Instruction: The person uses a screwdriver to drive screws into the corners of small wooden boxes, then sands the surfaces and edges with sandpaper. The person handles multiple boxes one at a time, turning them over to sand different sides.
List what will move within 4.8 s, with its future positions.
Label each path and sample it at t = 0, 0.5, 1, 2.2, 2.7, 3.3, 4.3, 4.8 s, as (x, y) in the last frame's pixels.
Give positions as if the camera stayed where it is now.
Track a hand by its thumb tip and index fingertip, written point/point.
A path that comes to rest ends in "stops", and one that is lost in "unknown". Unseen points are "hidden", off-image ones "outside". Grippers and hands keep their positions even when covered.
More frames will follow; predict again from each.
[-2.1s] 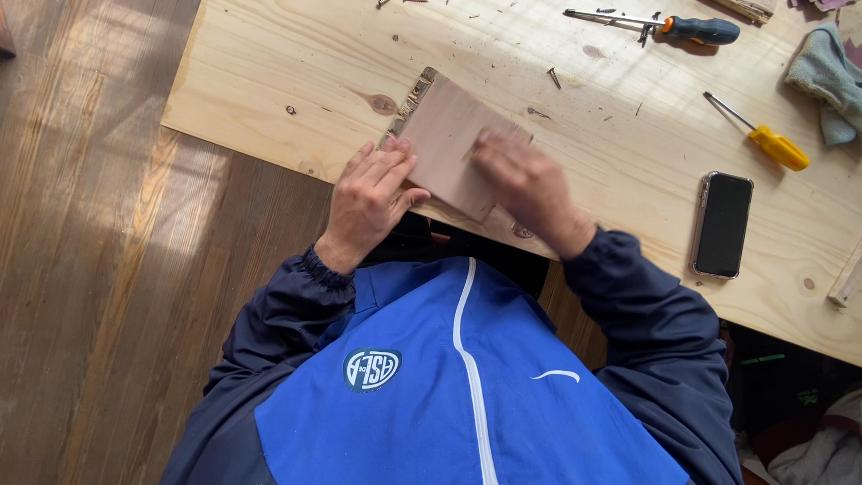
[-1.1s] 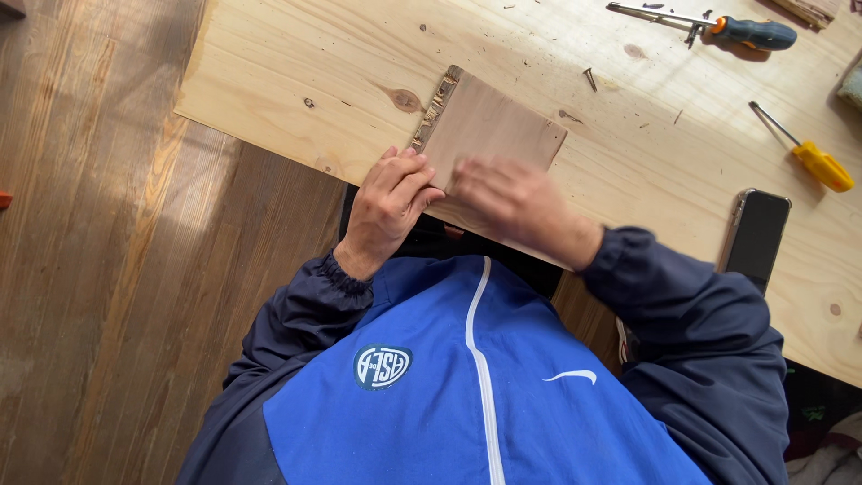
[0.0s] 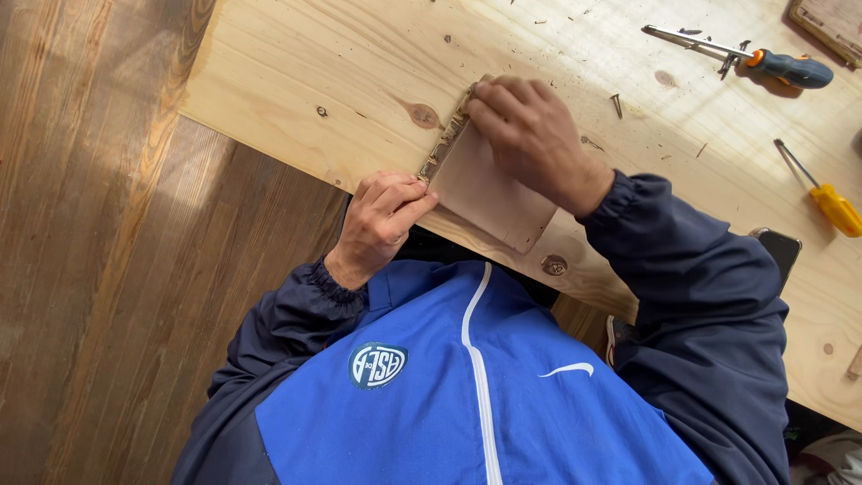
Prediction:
pale wooden panel: (498, 167) (506, 166) (497, 168) (515, 176) (512, 172) (502, 114) (507, 108) (509, 105)
small piece of sandpaper: hidden hidden hidden (626, 167) (684, 183) (564, 131) (533, 134) (520, 136)
left hand: (420, 197)/(437, 196) (412, 193)/(436, 193) (421, 194)/(439, 193) (461, 248)/(467, 184) (449, 152)/(452, 136) (476, 63)/(458, 12) (464, 124)/(472, 83) (466, 122)/(471, 83)
right hand: (490, 119)/(469, 105) (434, 191)/(430, 179) (484, 118)/(473, 113) (631, 179)/(620, 175) (685, 200)/(678, 194) (571, 141)/(561, 137) (569, 137)/(556, 125) (522, 164)/(510, 150)

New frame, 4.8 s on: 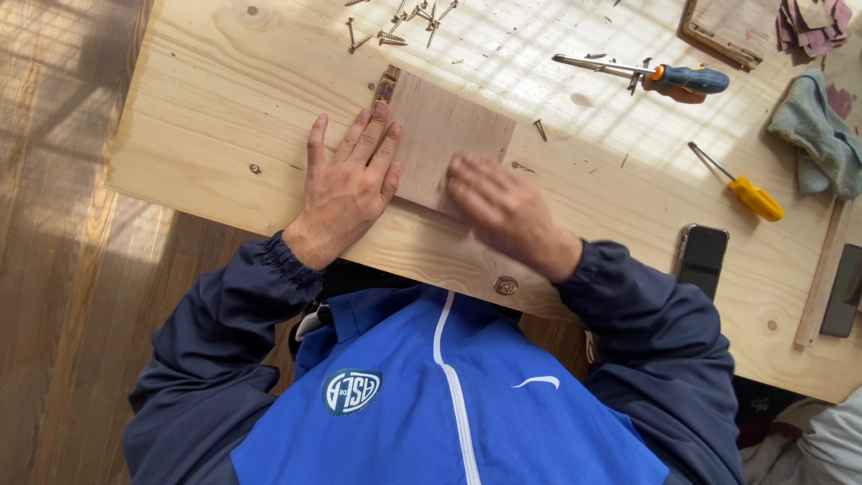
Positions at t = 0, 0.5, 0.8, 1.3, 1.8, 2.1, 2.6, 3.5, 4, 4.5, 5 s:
pale wooden panel: (439, 143) (441, 147) (441, 144) (442, 145) (440, 146) (436, 145) (437, 146) (441, 149) (444, 150) (440, 151) (452, 165)
small piece of sandpaper: (453, 171) (453, 207) (429, 159) (426, 189) (446, 190) (450, 171) (435, 187) hidden hidden hidden hidden
left hand: (400, 164)/(400, 127) (399, 167)/(400, 128) (400, 164)/(400, 125) (399, 165)/(399, 123) (397, 169)/(399, 125) (451, 212)/(447, 170) (446, 213)/(456, 197) (419, 216)/(449, 187) (401, 144)/(441, 107) (359, 113)/(382, 84) (360, 158)/(375, 139)
right hand: (459, 197)/(446, 185) (465, 227)/(447, 215) (435, 188)/(423, 179) (463, 211)/(424, 196) (477, 207)/(443, 201) (446, 194)/(440, 179) (462, 224)/(466, 177) (463, 228)/(473, 186) (460, 228)/(472, 189) (472, 237)/(468, 187) (500, 247)/(489, 174)

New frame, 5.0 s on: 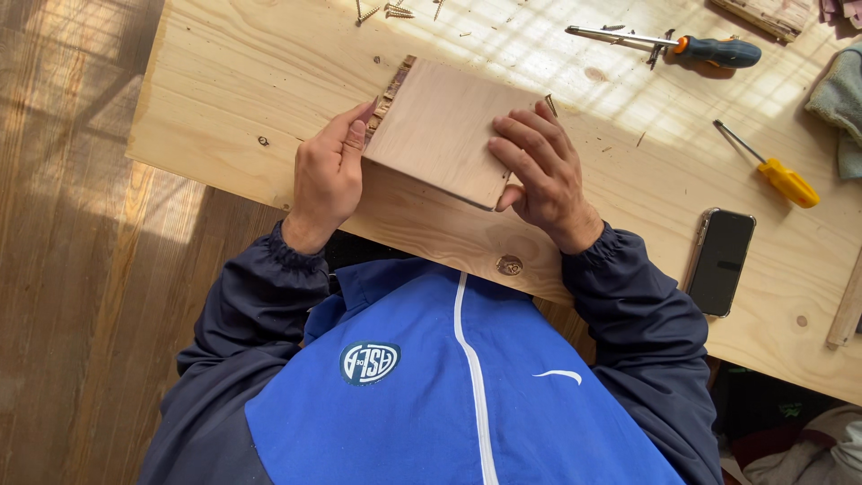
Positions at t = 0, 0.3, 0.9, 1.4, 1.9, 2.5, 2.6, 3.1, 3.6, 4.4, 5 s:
pale wooden panel: (448, 132) (449, 125) (462, 94) (467, 88) (487, 86) (486, 83) (477, 64) (491, 82) (496, 91) (484, 73) (480, 73)
small piece of sandpaper: hidden (381, 71) (546, 141) (536, 107) (456, 36) (444, 14) (450, 19) (482, 43) (433, 25) (557, 105) (582, 114)
left hand: (356, 124)/(373, 105) (358, 102)/(370, 66) (529, 190)/(570, 168) (530, 159)/(564, 137) (443, 89)/(478, 47) (431, 70)/(468, 28) (508, 134)/(546, 110) (455, 92)/(493, 59) (433, 84)/(457, 40) (543, 160)/(586, 136) (573, 174)/(610, 154)
right hand: (495, 216)/(487, 142) (521, 189)/(512, 142) (522, 149)/(519, 124) (540, 147)/(537, 111) (547, 133)/(545, 117) (528, 140)/(540, 126) (530, 138)/(541, 132) (536, 134)/(546, 126) (522, 131)/(572, 105) (508, 118)/(523, 147) (500, 116)/(505, 123)

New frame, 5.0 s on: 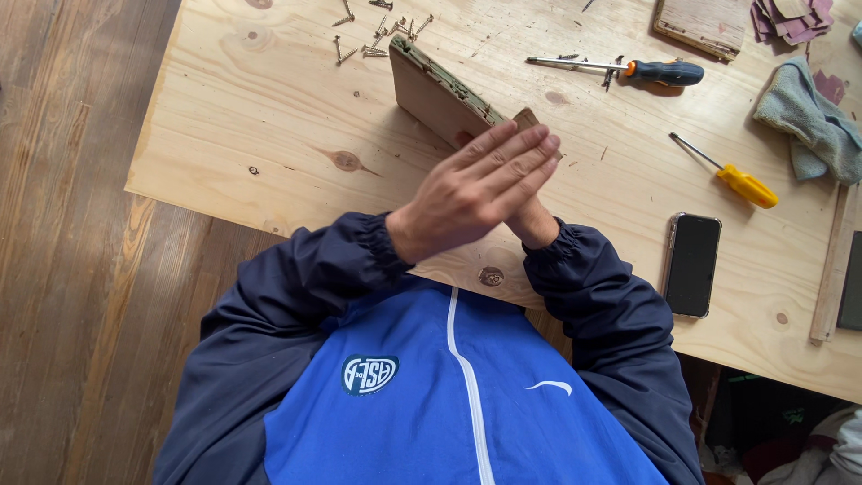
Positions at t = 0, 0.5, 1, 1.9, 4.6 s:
pale wooden panel: (448, 102) (442, 92) (459, 105) (440, 88) (219, 29)
small piece of sandpaper: (535, 129) (369, 14) (437, 62) (480, 105) hidden
left hand: (532, 182)/(563, 163) (366, 59)/(393, 18) (420, 100)/(448, 61) (480, 151)/(505, 129) outside
right hand: (470, 138)/(475, 145) (465, 152)/(472, 158) (485, 132)/(492, 124) (490, 138)/(493, 113) (394, 185)/(383, 168)

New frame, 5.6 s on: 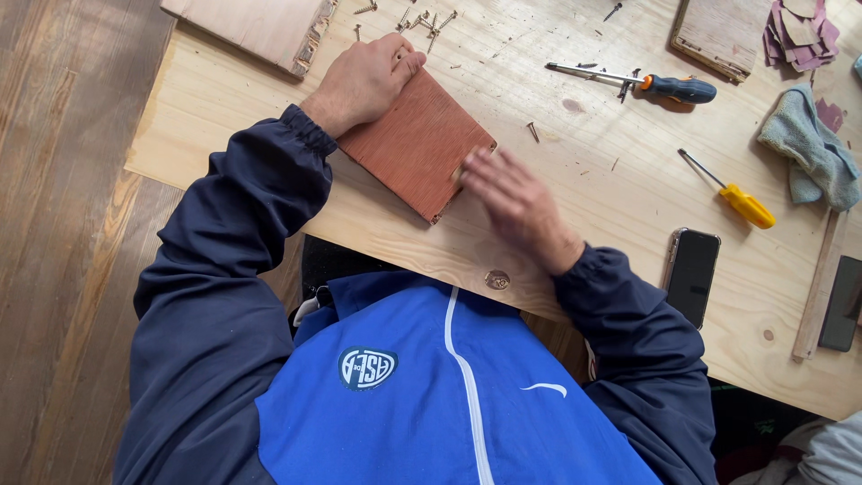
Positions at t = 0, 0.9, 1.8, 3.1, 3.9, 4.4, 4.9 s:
reddish-brown wooden panel: (416, 143) (414, 142) (414, 128) (428, 156) (414, 143) (432, 111) (442, 66)
small piece of sandpaper: (466, 172) (473, 143) (389, 179) (354, 190) (474, 142) (525, 108) (466, 153)
left hand: (421, 54)/(406, 66) (421, 55)/(405, 65) (398, 39)/(388, 75) (411, 73)/(394, 97) (402, 48)/(389, 80) (417, 67)/(397, 6) (386, 58)/(406, 53)
right hand: (483, 190)/(457, 180) (485, 164)/(461, 155) (414, 190)/(392, 171) (385, 202)/(361, 182) (480, 174)/(461, 163) (532, 129)/(522, 114) (482, 168)/(466, 158)

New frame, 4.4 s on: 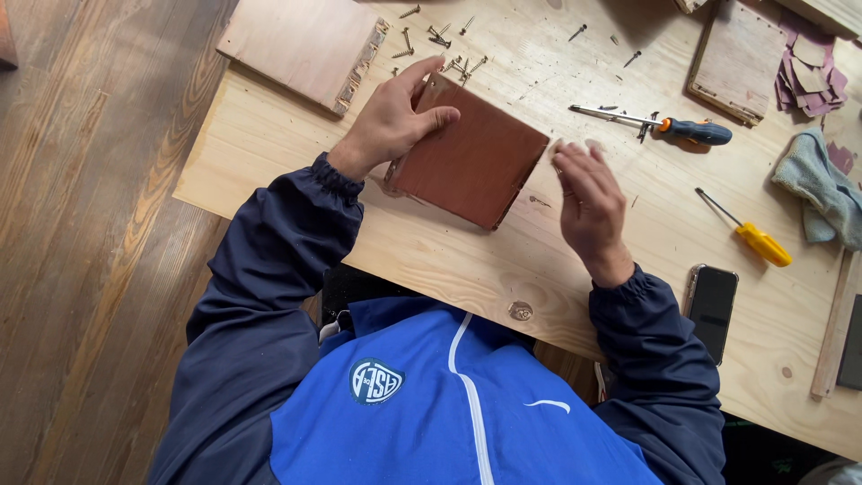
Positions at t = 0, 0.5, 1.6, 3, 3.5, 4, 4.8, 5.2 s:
reddish-brown wooden panel: (469, 152) (481, 113) (476, 138) (498, 129) (486, 140) (494, 82) (498, 111) (497, 87)
small piece of sandpaper: (558, 152) (501, 193) (484, 189) hidden (494, 79) (507, 76) (539, 69) (553, 85)
left hand: (459, 114)/(440, 57) (428, 104)/(449, 101) (404, 103)/(441, 60) (440, 92)/(458, 81) (445, 106)/(454, 71) (457, 110)/(442, 59) (472, 134)/(473, 102) (466, 121)/(459, 74)
right hand: (564, 171)/(555, 158) (516, 207)/(501, 197) (492, 207)/(480, 191) (474, 161)/(454, 139) (497, 113)/(481, 87) (554, 72)/(546, 37) (555, 113)/(542, 80) (567, 104)/(561, 84)

